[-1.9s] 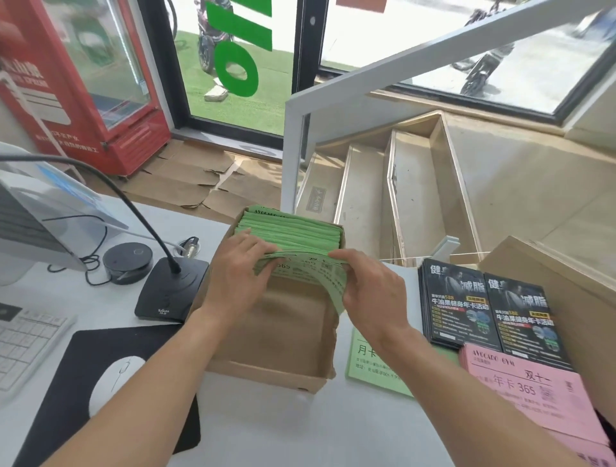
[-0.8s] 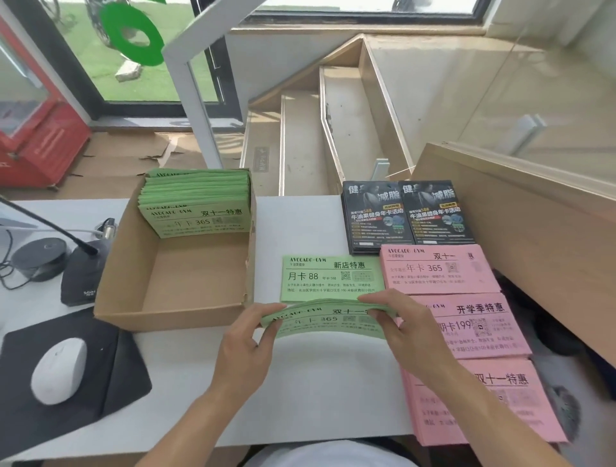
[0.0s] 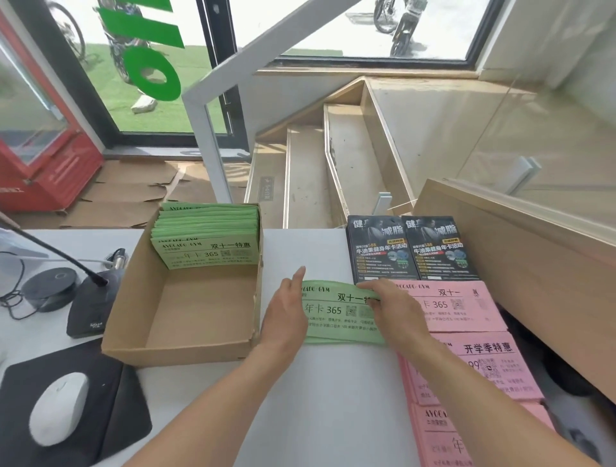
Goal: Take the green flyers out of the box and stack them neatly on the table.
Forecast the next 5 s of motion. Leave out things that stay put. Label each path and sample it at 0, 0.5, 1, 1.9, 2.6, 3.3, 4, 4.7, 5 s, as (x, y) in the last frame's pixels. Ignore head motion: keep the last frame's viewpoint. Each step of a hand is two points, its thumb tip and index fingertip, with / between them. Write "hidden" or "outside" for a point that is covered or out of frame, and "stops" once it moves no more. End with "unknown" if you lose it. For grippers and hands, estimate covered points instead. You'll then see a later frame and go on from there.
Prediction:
bundle of green 365 flyers: (208, 250) (208, 250) (208, 250) (208, 250) (202, 253) (204, 258) (209, 249) (331, 370) (331, 375)
left hand: (291, 299)/(298, 263) (305, 329)/(286, 287) (290, 339)/(296, 285) (186, 282)/(173, 254) (160, 262)/(165, 243) (166, 262)/(171, 250) (162, 254)/(157, 239) (291, 375)/(293, 355) (286, 380)/(283, 345)
right hand: (372, 299)/(359, 285) (353, 342)/(340, 313) (360, 329)/(336, 298) (268, 286)/(265, 257) (244, 261)/(225, 247) (244, 266)/(224, 246) (252, 248)/(244, 223) (377, 375)/(364, 356) (380, 380)/(374, 349)

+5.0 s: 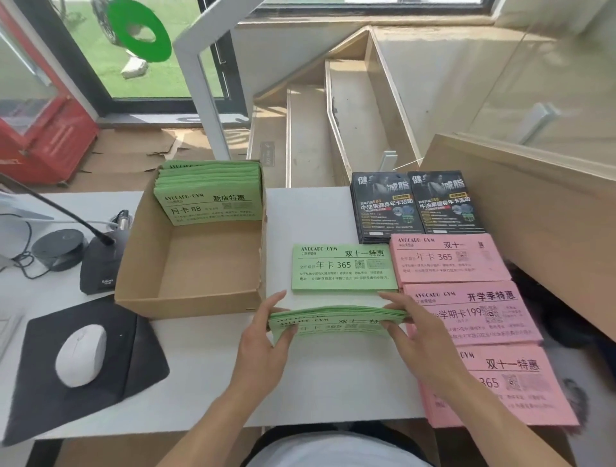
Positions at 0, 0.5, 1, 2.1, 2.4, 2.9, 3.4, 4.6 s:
bundle of green 365 flyers: (337, 321) (339, 318) (343, 265) stops
left hand: (294, 326)/(289, 293) (299, 319)/(284, 281) (308, 261)/(292, 220) (302, 287)/(299, 232) (314, 285)/(293, 233) (324, 309)/(321, 269) (328, 311)/(322, 273) (186, 211)/(183, 178)
right hand: (385, 325)/(379, 295) (388, 323)/(376, 300) (382, 260)/(382, 233) (377, 296)/(357, 275) (345, 285)/(344, 261) (344, 288)/(344, 264) (353, 293)/(346, 268) (248, 213)/(227, 197)

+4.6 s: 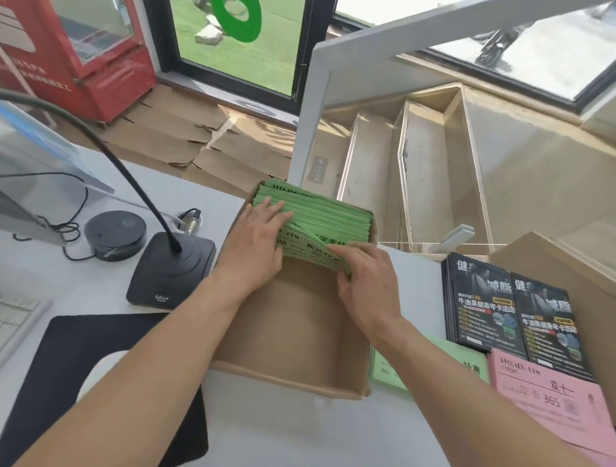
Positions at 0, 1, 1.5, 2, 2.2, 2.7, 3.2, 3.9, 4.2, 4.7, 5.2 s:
bundle of green 88 flyers: (308, 247) (309, 257) (321, 246) (483, 446) outside outside outside (434, 370) (434, 369) stops
left hand: (277, 243)/(288, 206) (273, 247)/(287, 225) (280, 229)/(290, 217) (422, 434)/(430, 426) outside outside/(388, 425) outside/(406, 444) (391, 348)/(396, 306) (415, 407)/(391, 321) (411, 391)/(401, 320) (408, 405)/(405, 356)
right hand: (349, 273)/(333, 247) (342, 274)/(336, 238) (353, 261)/(347, 232) (507, 450)/(533, 447) outside outside outside (476, 370)/(468, 345) (438, 402)/(444, 362) (458, 404)/(448, 364) (436, 411)/(438, 376)

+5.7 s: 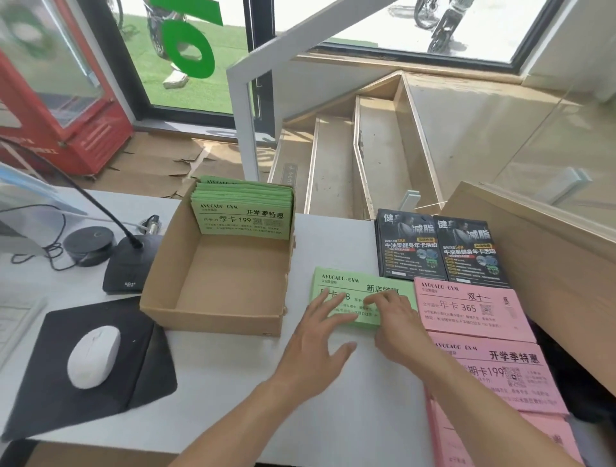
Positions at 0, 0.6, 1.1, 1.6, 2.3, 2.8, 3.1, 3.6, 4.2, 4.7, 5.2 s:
bundle of green 199 flyers: (242, 221) (242, 221) (244, 223) (247, 226) (241, 207) (377, 336) (372, 359) (369, 295) stops
left hand: (353, 340)/(355, 309) (222, 230)/(212, 190) (228, 235)/(224, 200) (225, 233)/(230, 209) (217, 211)/(210, 203) (343, 328)/(348, 322) (327, 351)/(341, 331) (327, 280)/(327, 242) (338, 326)/(319, 276) (342, 328)/(322, 276) (343, 324)/(340, 282)
right hand: (384, 329)/(365, 299) (267, 241)/(261, 210) (279, 239)/(262, 225) (278, 236)/(267, 225) (279, 210)/(265, 193) (433, 343)/(422, 319) (418, 373)/(409, 349) (410, 288)/(401, 268) (386, 353)/(380, 324) (389, 339)/(385, 313) (370, 319)/(378, 286)

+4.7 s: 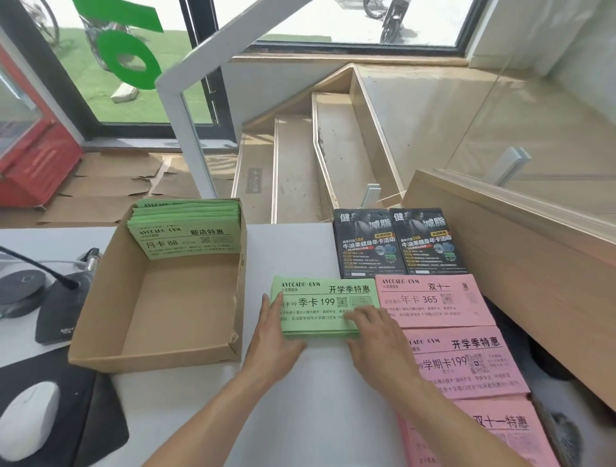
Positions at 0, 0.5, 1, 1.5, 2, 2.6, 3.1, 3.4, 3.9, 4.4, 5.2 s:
bundle of green 88 flyers: (186, 241) (186, 241) (186, 241) (186, 241) (186, 241) (186, 243) (289, 325) (330, 381) (318, 398) (327, 390) (329, 370)
left hand: (303, 341)/(279, 289) (295, 342)/(285, 299) (166, 262)/(156, 229) (156, 255)/(159, 221) (155, 250)/(151, 215) (153, 251)/(157, 219) (251, 334)/(262, 321) (296, 392)/(302, 375) (281, 394)/(267, 357) (286, 442)/(259, 367) (282, 407)/(271, 355)
right hand: (353, 344)/(346, 317) (330, 327)/(335, 291) (226, 261)/(223, 233) (233, 248)/(217, 227) (232, 251)/(209, 219) (218, 246)/(197, 231) (346, 317)/(329, 304) (380, 380)/(365, 370) (372, 376)/(354, 360) (354, 441)/(335, 406) (370, 400)/(342, 384)

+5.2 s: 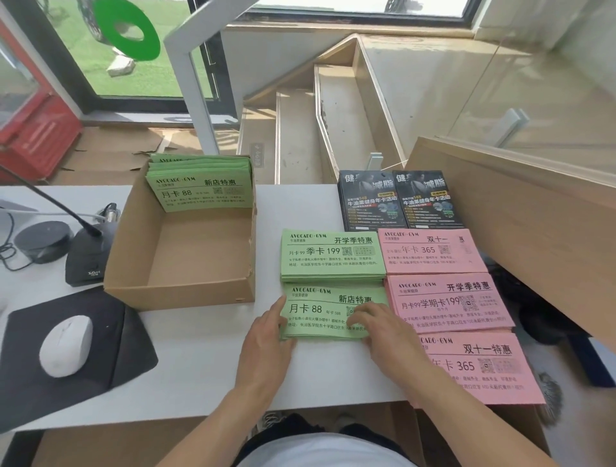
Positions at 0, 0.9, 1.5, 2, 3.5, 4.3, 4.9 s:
bundle of green 88 flyers: (201, 192) (201, 192) (201, 192) (201, 192) (261, 228) (326, 348) (322, 318)
left hand: (292, 340)/(282, 295) (293, 340)/(283, 304) (210, 225)/(204, 205) (188, 198)/(167, 156) (219, 217)/(214, 213) (278, 357)/(277, 328) (299, 324)/(264, 277)
right hand: (371, 334)/(347, 321) (371, 334)/(342, 319) (273, 248)/(264, 231) (230, 195)/(219, 169) (313, 229)/(299, 205) (371, 356)/(360, 329) (354, 323)/(347, 293)

